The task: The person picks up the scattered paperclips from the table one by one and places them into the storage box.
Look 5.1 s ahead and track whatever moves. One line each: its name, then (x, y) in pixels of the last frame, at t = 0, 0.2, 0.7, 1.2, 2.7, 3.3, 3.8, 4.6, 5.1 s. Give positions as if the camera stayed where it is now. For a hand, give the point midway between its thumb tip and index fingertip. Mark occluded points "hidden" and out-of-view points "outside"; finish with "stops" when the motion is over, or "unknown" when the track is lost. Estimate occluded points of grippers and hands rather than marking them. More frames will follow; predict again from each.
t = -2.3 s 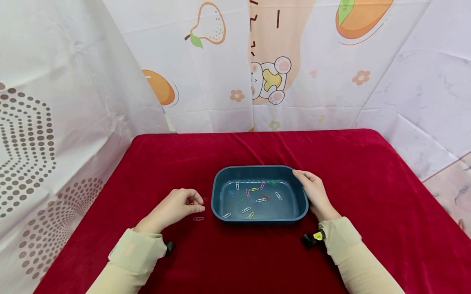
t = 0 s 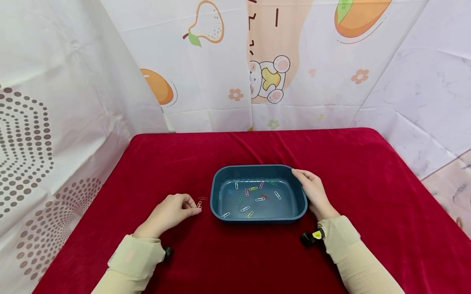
pink paperclip: hidden (199, 202) (203, 192) (215, 188) (232, 193) (233, 197) (234, 211) stops
left hand: (194, 213) (194, 209) (198, 197) (210, 194) (228, 198) (229, 199) (224, 193) (201, 188) (189, 187)

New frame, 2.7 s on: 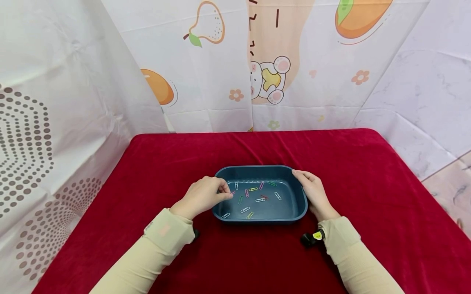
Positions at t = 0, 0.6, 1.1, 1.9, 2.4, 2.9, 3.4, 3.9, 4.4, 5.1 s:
pink paperclip: (233, 194) (233, 197) (234, 212) stops
red paperclip: (203, 199) (203, 199) (203, 199) (203, 199) (203, 199) (203, 199) (204, 199) (205, 199) (201, 189) (204, 173)
left hand: (229, 199) (229, 200) (224, 194) (201, 189) (190, 187) (195, 194) (196, 199) (198, 202) (193, 193) (197, 175)

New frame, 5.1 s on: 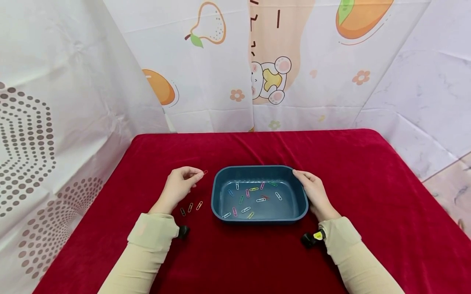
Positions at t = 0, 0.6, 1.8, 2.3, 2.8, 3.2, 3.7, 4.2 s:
red paperclip: (205, 172) (229, 170) (264, 186) (272, 193) (278, 200) (279, 204) (280, 205) hidden
left hand: (198, 175) (224, 173) (259, 189) (269, 197) (275, 205) (276, 208) (277, 209) (275, 204)

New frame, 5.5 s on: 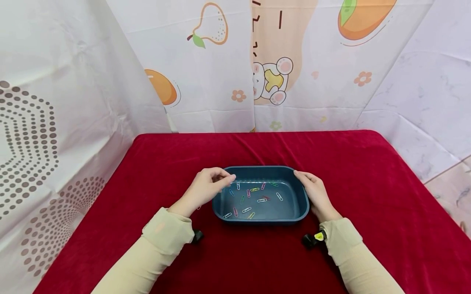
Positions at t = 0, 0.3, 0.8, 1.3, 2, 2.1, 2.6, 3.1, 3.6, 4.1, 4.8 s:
yellow paperclip: (200, 205) (200, 205) (200, 205) (200, 205) (200, 205) (200, 205) (201, 202) (202, 202) (202, 201) (199, 195) (203, 182)
left hand: (231, 181) (219, 179) (204, 186) (200, 197) (198, 204) (198, 204) (199, 205) (199, 207) (198, 205) (196, 198) (201, 182)

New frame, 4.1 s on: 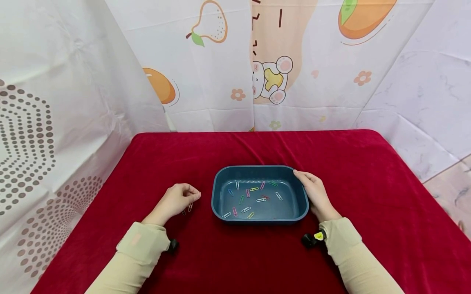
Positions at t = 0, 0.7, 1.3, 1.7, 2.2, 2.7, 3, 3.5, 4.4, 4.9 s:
yellow paperclip: (199, 195) (202, 182) (213, 175) (226, 172) (239, 173) (252, 179) (259, 183) (268, 193) (275, 204) (275, 208)
left hand: (196, 198) (200, 182) (211, 174) (225, 171) (239, 170) (253, 177) (259, 182) (268, 191) (274, 203) (274, 206)

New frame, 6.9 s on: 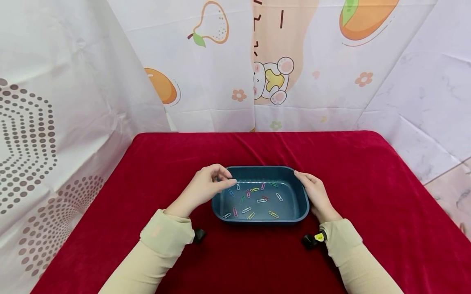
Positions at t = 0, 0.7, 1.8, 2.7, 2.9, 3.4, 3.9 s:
left hand: (230, 182) (206, 189) (193, 205) (191, 208) (190, 208) (190, 207) (190, 203)

